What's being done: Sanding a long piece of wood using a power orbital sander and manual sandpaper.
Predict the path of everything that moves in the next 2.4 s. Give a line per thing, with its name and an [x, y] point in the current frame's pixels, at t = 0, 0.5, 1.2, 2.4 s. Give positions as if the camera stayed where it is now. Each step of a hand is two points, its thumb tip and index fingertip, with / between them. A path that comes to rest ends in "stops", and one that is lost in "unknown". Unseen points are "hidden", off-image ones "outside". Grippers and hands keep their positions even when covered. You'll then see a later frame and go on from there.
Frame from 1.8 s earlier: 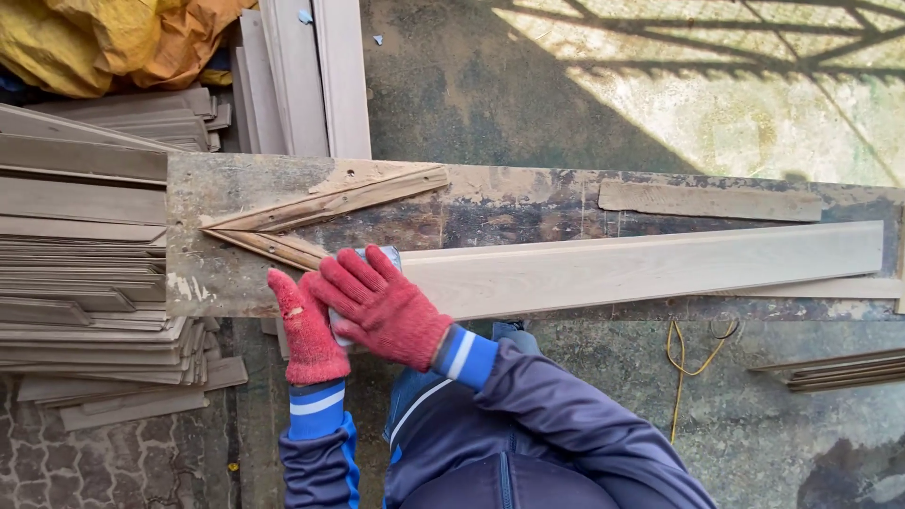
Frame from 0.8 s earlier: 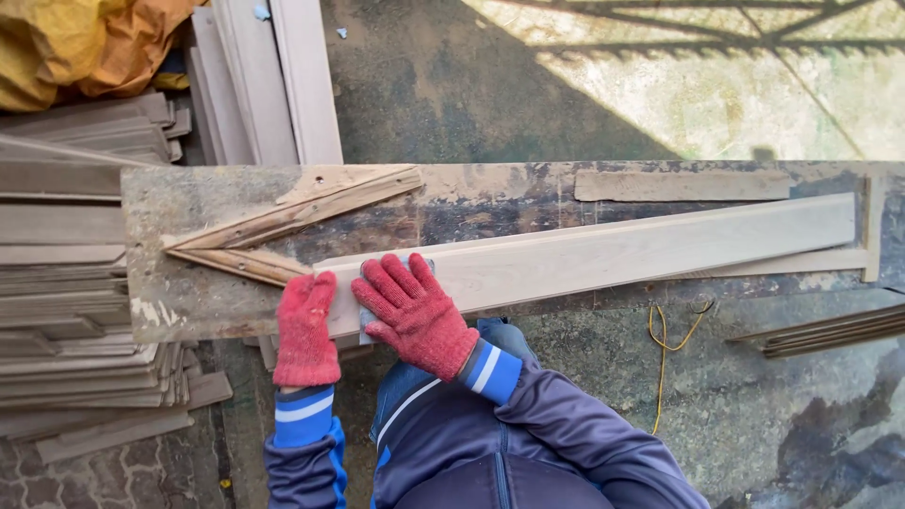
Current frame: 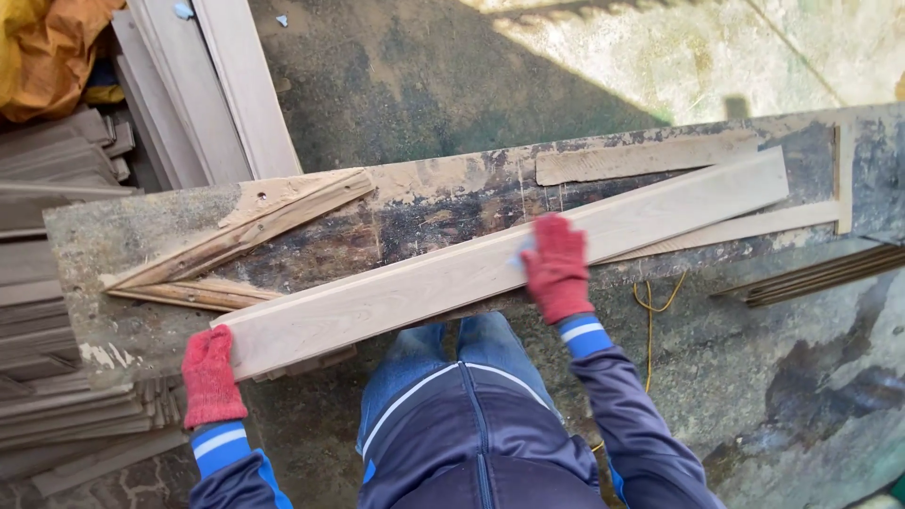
long pale wooden plank: [509, 260] [512, 261] [520, 263] [479, 270]
blue-grey sandpaper sheet: [534, 254] [499, 271] [588, 250] [544, 288]
left hand: [222, 335]/[224, 334] [225, 332]/[215, 342] [395, 322]/[397, 316] [379, 326]/[387, 324]
right hand: [525, 253]/[543, 216] [480, 277]/[486, 238] [581, 251]/[604, 221] [525, 327]/[516, 285]

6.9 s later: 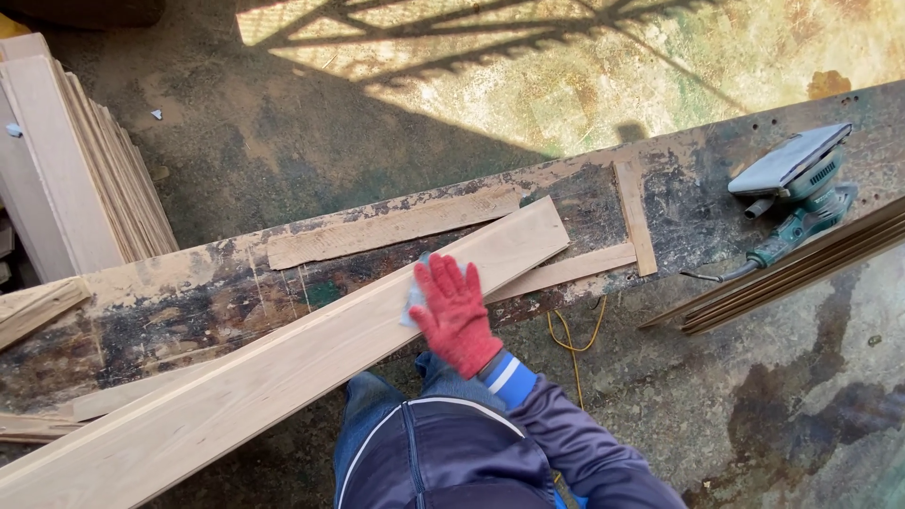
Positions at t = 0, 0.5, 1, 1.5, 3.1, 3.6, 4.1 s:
long pale wooden plank: hidden hidden hidden [254, 391] [281, 360] stops
blue-grey sandpaper sheet: [421, 293] [381, 298] [523, 230] [477, 264] [452, 272] [486, 270] [447, 280]
right hand: [414, 303]/[426, 258] [383, 311]/[385, 265] [506, 232]/[523, 203] [467, 280]/[471, 241] [449, 286]/[448, 244] [484, 285]/[484, 242] [439, 301]/[443, 256]

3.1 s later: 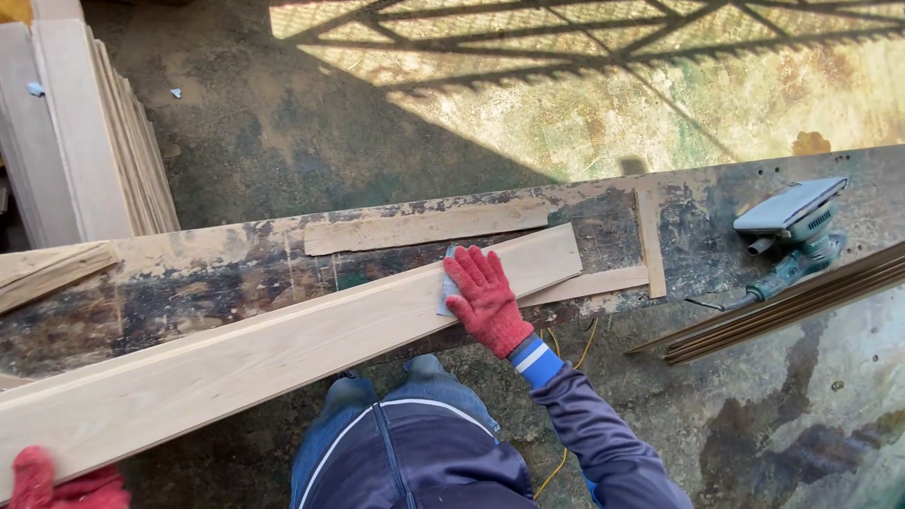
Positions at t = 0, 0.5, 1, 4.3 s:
long pale wooden plank: [262, 358] [264, 358] [267, 359] [305, 386]
blue-grey sandpaper sheet: [452, 283] [484, 285] [449, 290] [595, 262]
right hand: [449, 297]/[452, 255] [481, 300]/[484, 258] [440, 310]/[448, 266] [560, 297]/[585, 253]

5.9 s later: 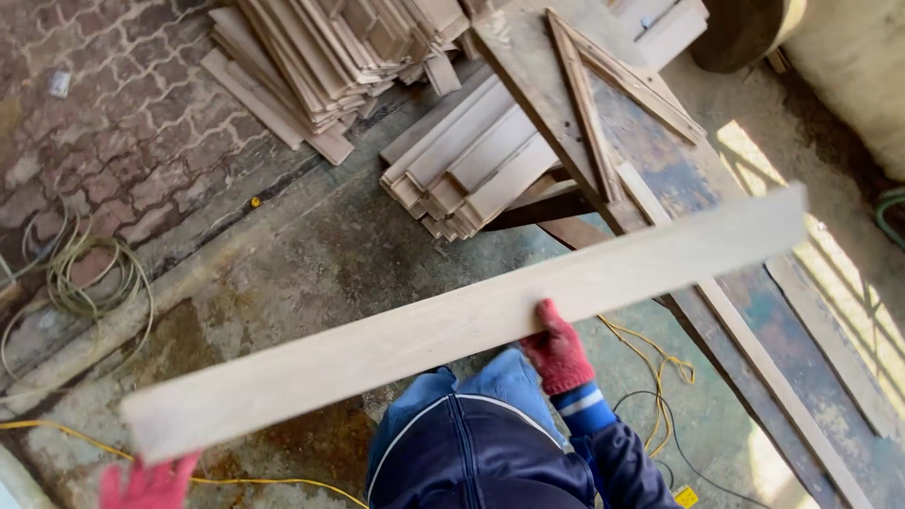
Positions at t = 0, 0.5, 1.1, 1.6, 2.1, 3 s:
long pale wooden plank: [474, 318] [307, 331] [336, 250] [445, 105] [490, 104] [485, 99]
right hand: [549, 304]/[536, 307] [333, 281]/[342, 282] [400, 182]/[422, 191] [457, 233]/[457, 240] [411, 346]/[405, 350] [396, 339]/[399, 339]

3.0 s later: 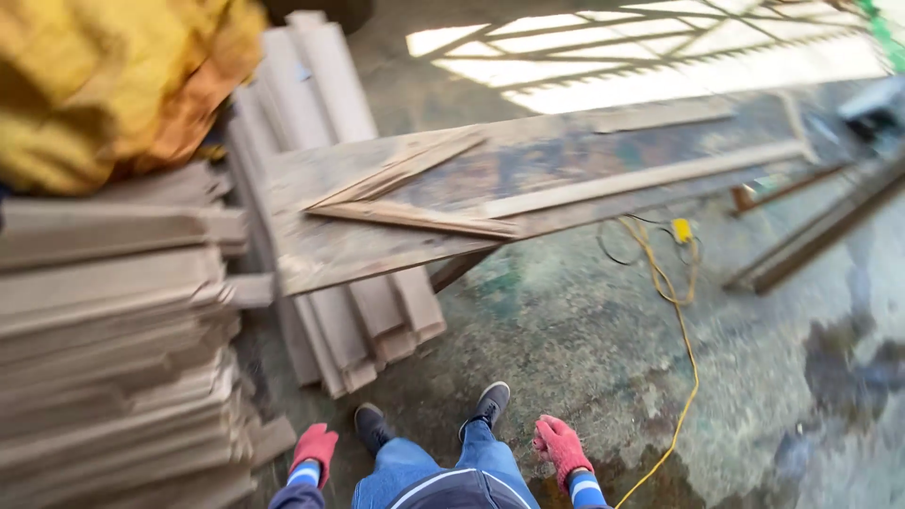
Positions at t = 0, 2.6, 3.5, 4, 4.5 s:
long pale wooden plank: [817, 219] outside [867, 245] [746, 136] [615, 124]
left hand: [336, 428]/[326, 419] [613, 258]/[603, 253] [782, 279]/[746, 255] [740, 148]/[719, 153] [599, 112]/[584, 126]
right hand: [541, 420]/[538, 416] [890, 184]/[884, 178] unknown

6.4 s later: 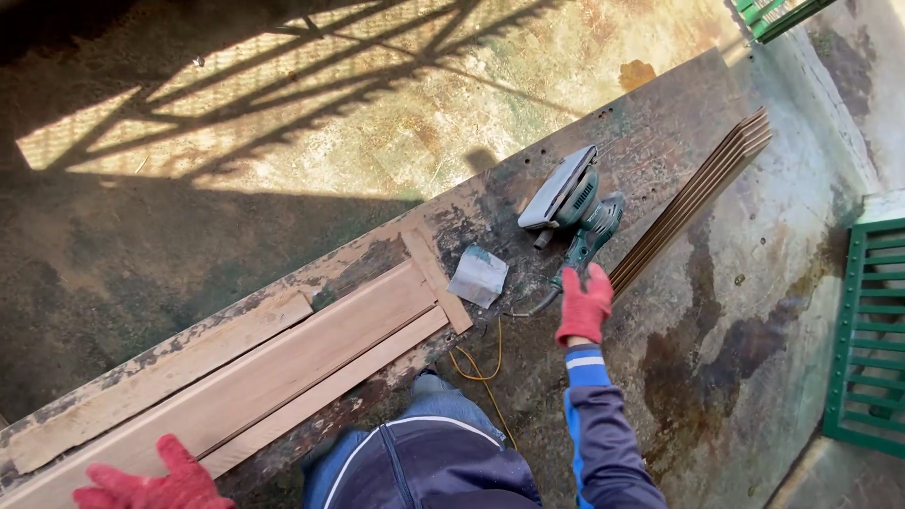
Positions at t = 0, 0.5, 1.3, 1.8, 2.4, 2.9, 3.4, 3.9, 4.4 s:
long pale wooden plank: [170, 410] [146, 394] stops
teal power orbital sander: [573, 209] [596, 194] [576, 200] [173, 429] [108, 446] [59, 461] outside outside outside
right hand: [559, 269]/[582, 262] [594, 235]/[589, 231] [568, 294]/[567, 238] [280, 453]/[273, 416] [126, 503]/[112, 447] [76, 508]/[71, 452] outside outside outside

